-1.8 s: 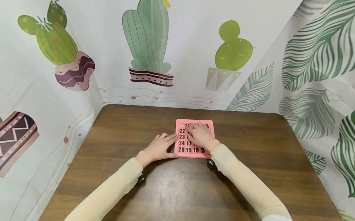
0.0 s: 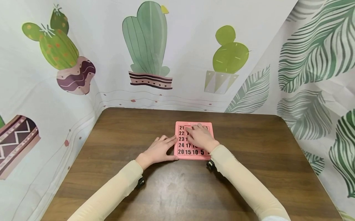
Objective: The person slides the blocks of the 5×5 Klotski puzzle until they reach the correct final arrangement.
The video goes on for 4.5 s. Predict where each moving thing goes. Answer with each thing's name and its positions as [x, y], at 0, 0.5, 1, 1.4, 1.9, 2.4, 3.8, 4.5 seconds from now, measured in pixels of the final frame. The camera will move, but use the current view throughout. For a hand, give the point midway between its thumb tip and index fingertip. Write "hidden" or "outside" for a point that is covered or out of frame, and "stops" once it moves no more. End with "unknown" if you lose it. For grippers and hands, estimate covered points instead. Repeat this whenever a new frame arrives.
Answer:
right hand: [187, 132] [193, 132] [190, 133] [188, 132] [186, 132] [194, 132] [195, 133] [191, 132]

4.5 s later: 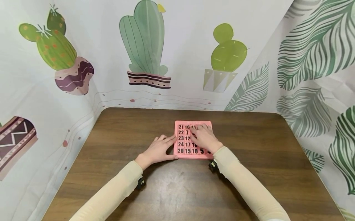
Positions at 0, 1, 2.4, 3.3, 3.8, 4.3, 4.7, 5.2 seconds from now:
right hand: [191, 131] [196, 131] [205, 132] [205, 133] [209, 138] [207, 133] [207, 132] [210, 143]

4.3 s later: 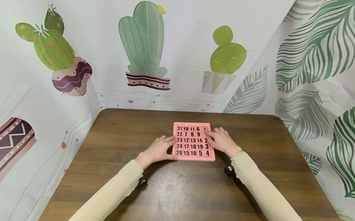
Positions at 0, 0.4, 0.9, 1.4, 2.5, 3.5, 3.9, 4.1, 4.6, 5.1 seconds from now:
right hand: [206, 135] [206, 134] [209, 144] [210, 148] [209, 142] [209, 155] [209, 156] [209, 155] [209, 152] [208, 150]

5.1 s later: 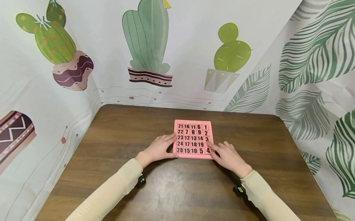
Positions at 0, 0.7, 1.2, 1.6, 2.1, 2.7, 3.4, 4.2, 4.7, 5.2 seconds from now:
right hand: [209, 149] [209, 149] [213, 158] [213, 158] [212, 152] [208, 153] [208, 158] [202, 158] [198, 158] [204, 158]

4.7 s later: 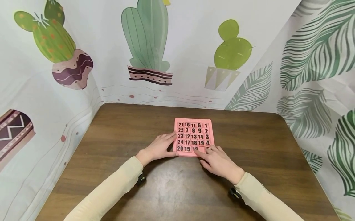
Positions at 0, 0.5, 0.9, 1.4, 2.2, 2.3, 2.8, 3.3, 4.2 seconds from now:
pink tile number 15: [187, 149] [187, 149] [187, 149] [188, 149] [193, 149] stops
pink tile number 20: [180, 149] [180, 149] [180, 149] [180, 149] [180, 149] [180, 149] [180, 149] [180, 149] [187, 149]
right hand: [198, 157] [204, 157] [202, 157] [191, 156] [196, 156] [197, 156] [190, 156] [183, 156] [189, 155]

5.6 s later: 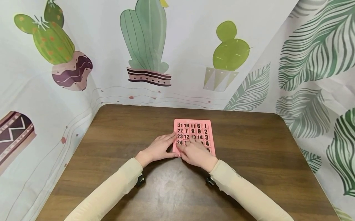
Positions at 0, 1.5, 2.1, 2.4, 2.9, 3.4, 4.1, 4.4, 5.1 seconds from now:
right hand: [178, 149] [179, 141] [180, 143] [180, 146] [180, 148] [180, 135] [180, 134] [180, 136] [180, 139]

